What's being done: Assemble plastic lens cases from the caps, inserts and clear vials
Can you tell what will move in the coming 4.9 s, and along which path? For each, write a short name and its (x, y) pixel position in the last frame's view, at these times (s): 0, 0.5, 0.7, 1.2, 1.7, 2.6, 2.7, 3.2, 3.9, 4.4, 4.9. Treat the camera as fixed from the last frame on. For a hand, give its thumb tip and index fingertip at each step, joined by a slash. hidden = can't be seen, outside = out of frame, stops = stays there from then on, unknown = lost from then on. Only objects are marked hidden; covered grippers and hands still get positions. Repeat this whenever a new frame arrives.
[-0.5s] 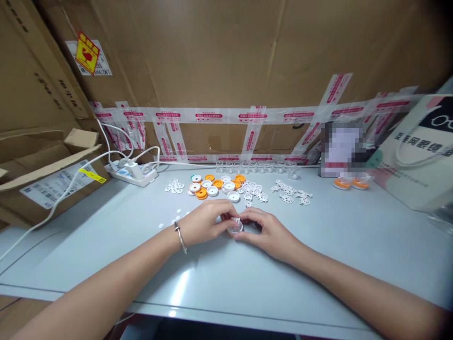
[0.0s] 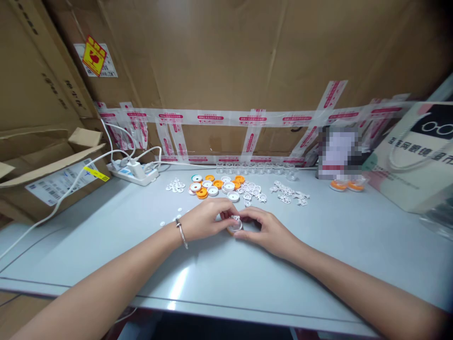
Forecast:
white and orange case cap: (235, 227) (234, 226) (233, 225) (233, 223) (232, 224) (230, 224) (231, 224) (236, 227) (245, 228) (228, 193) (233, 211)
white lens basket insert: (236, 220) (234, 220) (233, 221) (234, 219) (233, 218) (235, 217) (235, 217) (236, 216) (246, 211) (226, 181) (230, 201)
clear plastic vial: (292, 176) (294, 174) (291, 176) (262, 180) (234, 211) (230, 217) (230, 217) (236, 214) (245, 208) (225, 178) (229, 198)
left hand: (238, 223)/(239, 221) (236, 225)/(236, 213) (233, 239)/(231, 213) (239, 236)/(234, 222) (239, 235)/(231, 222) (237, 234)/(227, 227) (237, 234)/(227, 226) (243, 236)/(236, 225) (246, 235)/(253, 198) (230, 201)/(228, 172) (229, 202)/(228, 192)
right hand: (235, 234)/(233, 219) (289, 170)/(307, 165) (286, 175)/(303, 170) (266, 181)/(271, 171) (236, 220)/(232, 211) (237, 226)/(231, 221) (237, 225)/(231, 219) (238, 230)/(231, 207) (248, 229)/(244, 195) (232, 201)/(228, 172) (238, 202)/(230, 205)

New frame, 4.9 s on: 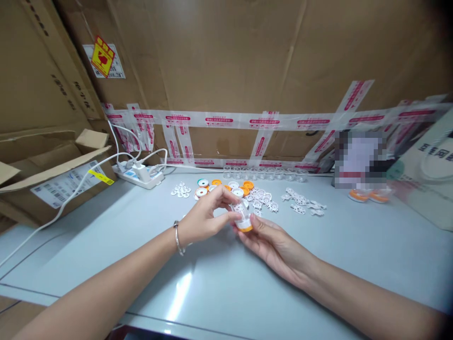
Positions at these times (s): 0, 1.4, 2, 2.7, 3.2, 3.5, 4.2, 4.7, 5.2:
white and orange case cap: (244, 225) (249, 224) (251, 225) (245, 223) (251, 223) (247, 223) (251, 216) stops
white lens basket insert: (241, 212) (242, 219) (241, 222) (239, 219) (241, 218) (242, 220) (247, 206) (247, 206) (244, 209)
clear plastic vial: (240, 211) (241, 218) (239, 221) (238, 218) (239, 217) (241, 219) (248, 205) (248, 206) (245, 208)
left hand: (240, 215)/(239, 204) (242, 225)/(249, 214) (244, 225)/(233, 223) (239, 226)/(247, 210) (245, 227)/(243, 218) (237, 223)/(251, 213) (257, 221)/(254, 216) (255, 221)/(253, 212) (255, 223)/(246, 209)
right hand: (250, 215)/(241, 217) (248, 223)/(238, 213) (244, 229)/(238, 218) (246, 222)/(237, 209) (247, 225)/(239, 212) (247, 224)/(238, 215) (258, 215)/(244, 214) (257, 214)/(244, 214) (253, 216)/(246, 212)

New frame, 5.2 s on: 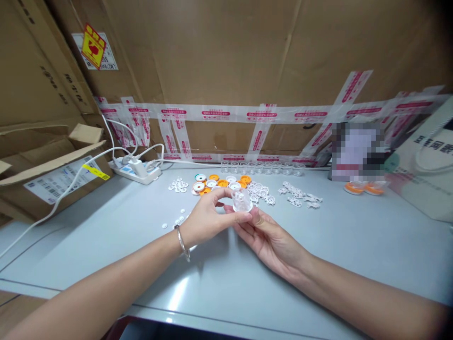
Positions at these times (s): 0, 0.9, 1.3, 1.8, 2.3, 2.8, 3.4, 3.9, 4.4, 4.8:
white and orange case cap: (243, 208) (255, 199) (368, 196) hidden hidden (364, 190) stops
white lens basket insert: (241, 201) (262, 192) (376, 189) hidden hidden hidden hidden hidden hidden hidden
clear plastic vial: (241, 199) (263, 191) (377, 187) hidden hidden (368, 182) stops
white stemmed gear disc: hidden hidden hidden hidden hidden (180, 184) (206, 200) (236, 217) stops
left hand: (251, 214)/(243, 201) (245, 207)/(236, 184) (240, 200)/(240, 189) (222, 179)/(225, 172) (172, 183)/(172, 184) (180, 186)/(180, 190) (239, 216)/(241, 220) (161, 191)/(160, 194) (160, 199)/(156, 201) (160, 198)/(157, 201)
right hand: (249, 208)/(242, 204) (254, 197)/(258, 191) (354, 195)/(361, 194) unknown

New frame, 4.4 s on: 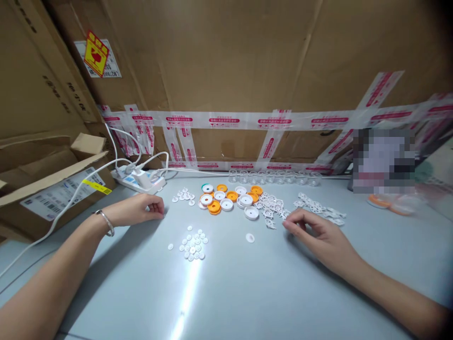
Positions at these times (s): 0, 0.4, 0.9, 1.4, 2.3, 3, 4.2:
orange round cap: (214, 206) (214, 206) (214, 206) (214, 206) (213, 206) (253, 234) (251, 236)
left hand: (165, 216)/(161, 217) (165, 215)/(162, 216) (165, 215)/(161, 216) (164, 215)/(161, 216) (163, 216)/(160, 217) (165, 216)/(161, 217) (242, 233)/(244, 235)
right hand: (286, 224)/(288, 230) (249, 206)/(249, 195) (237, 206)/(237, 195) (233, 212)/(232, 215) (217, 204)/(216, 208) (269, 235)/(261, 241) (253, 244)/(248, 231)

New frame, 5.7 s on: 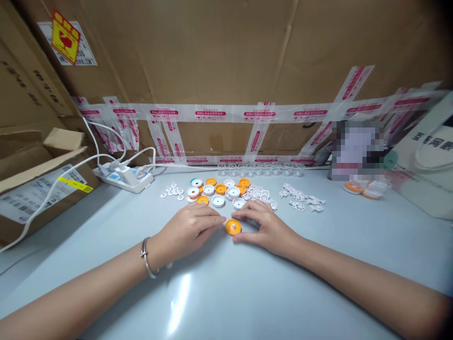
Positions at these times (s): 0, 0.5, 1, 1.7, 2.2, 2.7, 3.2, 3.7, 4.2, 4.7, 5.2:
small white gear: hidden hidden hidden hidden hidden hidden hidden (191, 235) (222, 228) (229, 230) (229, 231)
left hand: (218, 224)/(229, 225) (219, 231)/(237, 227) (221, 235)/(237, 226) (222, 241)/(238, 234) (223, 243)/(238, 234) (207, 220)/(220, 217) (192, 239)/(196, 240) (184, 239)/(192, 243) (215, 232)/(228, 234) (230, 231)/(235, 233) (212, 224)/(224, 225)
right hand: (234, 242)/(232, 219) (240, 231)/(232, 224) (240, 233)/(232, 227) (239, 238)/(232, 233) (239, 239)/(232, 234) (240, 239)/(231, 235) (241, 243)/(230, 223) (242, 241)/(231, 223) stops

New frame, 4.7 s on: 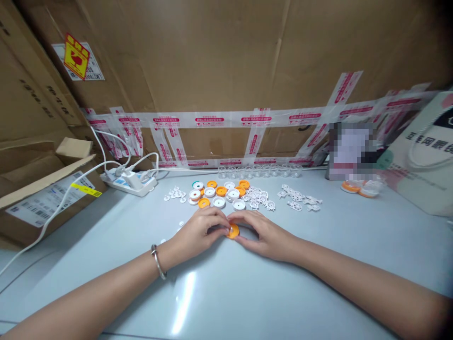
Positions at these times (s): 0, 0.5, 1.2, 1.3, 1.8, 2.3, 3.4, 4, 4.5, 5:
left hand: (229, 231)/(234, 232) (212, 224)/(223, 225) (207, 222)/(214, 224) (201, 223)/(204, 227) (199, 235)/(202, 238) (196, 228)/(198, 233) (225, 228)/(228, 223) (230, 239)/(235, 235) (232, 240)/(233, 227) (232, 240)/(231, 228)
right hand: (238, 239)/(226, 221) (238, 238)/(229, 222) (238, 239)/(229, 225) (238, 239)/(228, 225) (240, 232)/(231, 220) (248, 211)/(242, 209) (244, 221)/(241, 221) (251, 210)/(247, 211) (249, 208)/(246, 210) (231, 230)/(233, 232)

